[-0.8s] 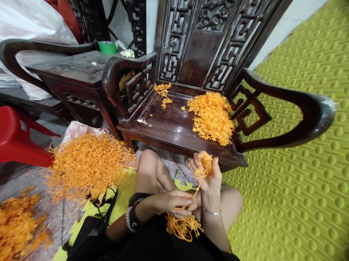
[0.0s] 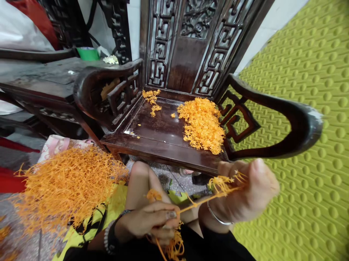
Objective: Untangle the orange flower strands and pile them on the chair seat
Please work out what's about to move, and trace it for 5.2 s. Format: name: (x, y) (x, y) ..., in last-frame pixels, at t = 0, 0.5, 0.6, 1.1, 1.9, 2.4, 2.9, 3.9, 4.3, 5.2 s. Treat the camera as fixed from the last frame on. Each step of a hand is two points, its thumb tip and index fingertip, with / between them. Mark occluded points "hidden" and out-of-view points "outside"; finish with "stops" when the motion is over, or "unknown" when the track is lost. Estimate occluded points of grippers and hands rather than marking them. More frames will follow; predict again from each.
orange flower strand: (183, 209) (164, 188) (168, 185) (158, 160) (187, 167) (178, 173) (183, 185) (161, 202) (140, 217) (16, 180)
left hand: (177, 210)/(167, 225) (167, 178)/(164, 192) (168, 169)/(167, 183) (163, 159)/(161, 165) (194, 176)/(189, 177) (187, 177)/(182, 190) (190, 185)/(185, 204) (181, 199)/(166, 209) (149, 205)/(138, 219) outside
right hand: (254, 160)/(243, 187) (230, 121)/(216, 138) (218, 128)/(210, 143) (180, 143)/(182, 155) (218, 153)/(208, 169) (198, 160)/(193, 180) (206, 161)/(199, 182) (171, 178)/(180, 188) (178, 160)/(179, 167) (184, 121)/(190, 117)

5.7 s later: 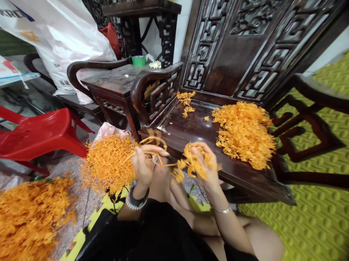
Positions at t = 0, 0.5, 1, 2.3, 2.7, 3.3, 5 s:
orange flower strand: (177, 163) (187, 160) (213, 193) (175, 184) (181, 186) (194, 202) hidden
left hand: (138, 147)/(161, 151) (177, 181)/(159, 140) (222, 192)/(214, 179) (189, 169)/(185, 180) unknown
right hand: (194, 148)/(192, 146) (196, 148)/(205, 147) (215, 158)/(222, 156) (254, 128)/(263, 128) (203, 163)/(189, 147) (273, 161)/(239, 161) (218, 151)/(224, 132)

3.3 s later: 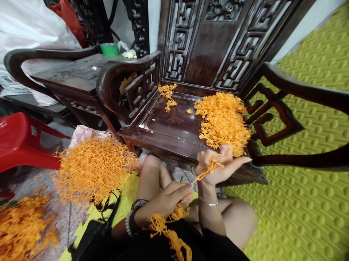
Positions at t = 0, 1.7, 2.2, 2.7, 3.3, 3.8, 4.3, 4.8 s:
orange flower strand: (177, 207) hidden (180, 170) (186, 178) (180, 184) (191, 198) (145, 193) (158, 178)
right hand: (251, 154)/(220, 155) (200, 146)/(204, 126) (197, 152)/(188, 159) (218, 140)/(207, 160) (211, 144)/(205, 156) (291, 152)/(254, 177) outside/(305, 127) (221, 122)/(229, 122)

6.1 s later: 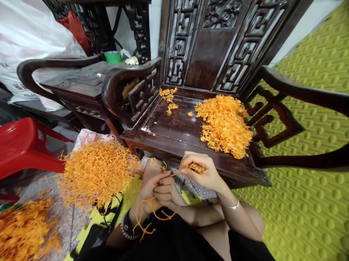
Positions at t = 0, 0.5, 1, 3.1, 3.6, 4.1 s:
orange flower strand: (162, 187) (156, 199) (161, 217) (157, 249) (129, 169) (117, 154)
left hand: (170, 173)/(158, 184) (165, 190)/(150, 203) (163, 215)/(141, 230) (145, 247)/(133, 258) (129, 177)/(116, 196) (118, 142)/(123, 153)
right hand: (180, 168)/(183, 171) (198, 178)/(207, 181) (233, 208)/(234, 217) (217, 241)/outside (245, 175)/(248, 191) (193, 160)/(195, 160)

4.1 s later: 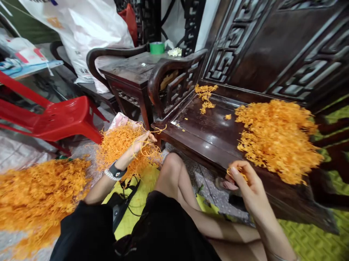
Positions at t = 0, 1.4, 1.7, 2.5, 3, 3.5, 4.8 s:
left hand: (152, 131)/(153, 142) (218, 183)/(207, 194) unknown
right hand: (232, 169)/(232, 170) (226, 175)/(223, 194) (266, 178)/(250, 197) (225, 168)/(224, 179) (218, 170)/(209, 175) (342, 187)/(297, 208) (282, 125)/(292, 135)

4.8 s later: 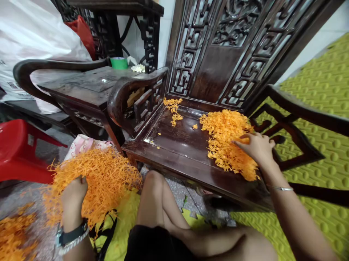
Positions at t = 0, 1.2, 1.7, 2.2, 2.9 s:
orange flower strand: (174, 109) (175, 105) (173, 96) (201, 158) outside
left hand: (85, 175)/(82, 177) (177, 114)/(174, 118) (172, 109)/(171, 118) (138, 105)/(148, 104) (114, 137)/(130, 128)
right hand: (232, 132)/(239, 138) (174, 116)/(173, 113) (177, 89)/(178, 92) unknown

